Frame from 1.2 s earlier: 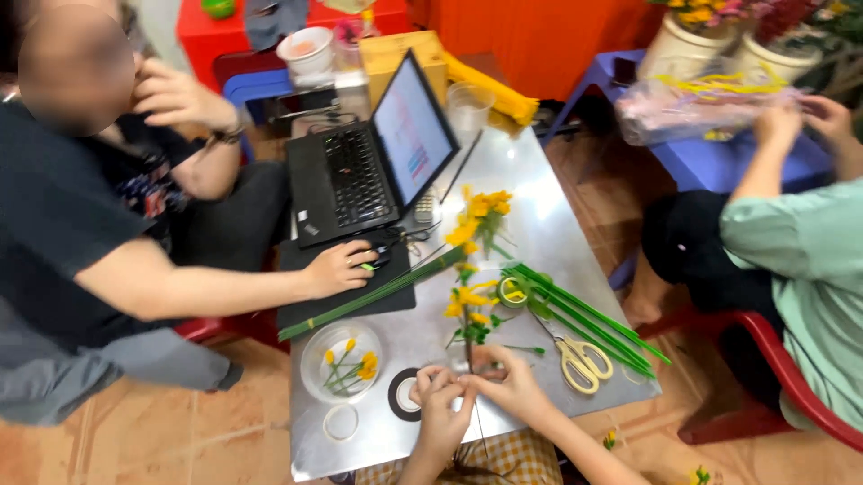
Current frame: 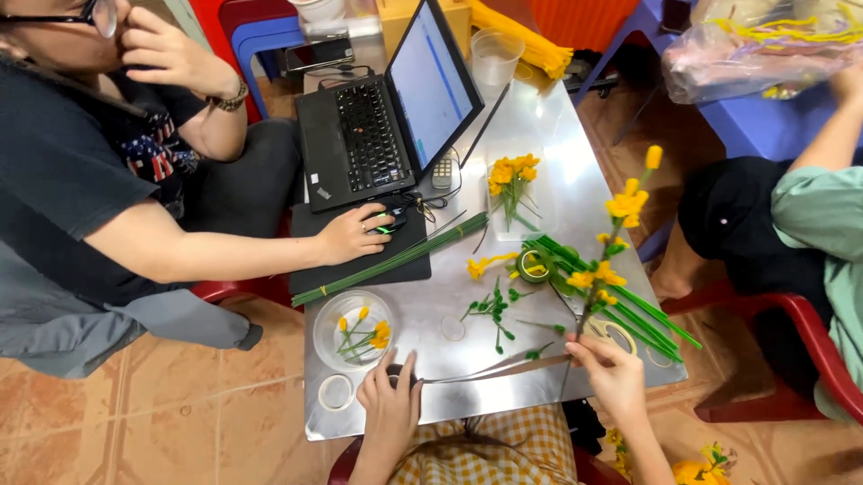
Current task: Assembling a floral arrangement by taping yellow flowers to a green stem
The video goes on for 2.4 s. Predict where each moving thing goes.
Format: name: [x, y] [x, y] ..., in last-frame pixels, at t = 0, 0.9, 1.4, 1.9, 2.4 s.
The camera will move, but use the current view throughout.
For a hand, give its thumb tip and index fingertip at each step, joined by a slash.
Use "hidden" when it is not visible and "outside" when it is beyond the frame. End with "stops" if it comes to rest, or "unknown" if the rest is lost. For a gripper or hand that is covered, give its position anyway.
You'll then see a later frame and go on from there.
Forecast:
yellow flower branch: [603, 265] [556, 275] [575, 297] [559, 302] [509, 286]
dark brown floral tape roll: [398, 379] [381, 397] stops
left hand: [422, 384]/[417, 361] [501, 412]/[486, 360] [513, 389]/[514, 384] [498, 386]/[498, 395] [486, 387]/[487, 395]
right hand: [570, 347]/[569, 337] [533, 383]/[528, 384] [513, 378]/[521, 380] [497, 373]/[534, 391] [489, 385]/[479, 359]

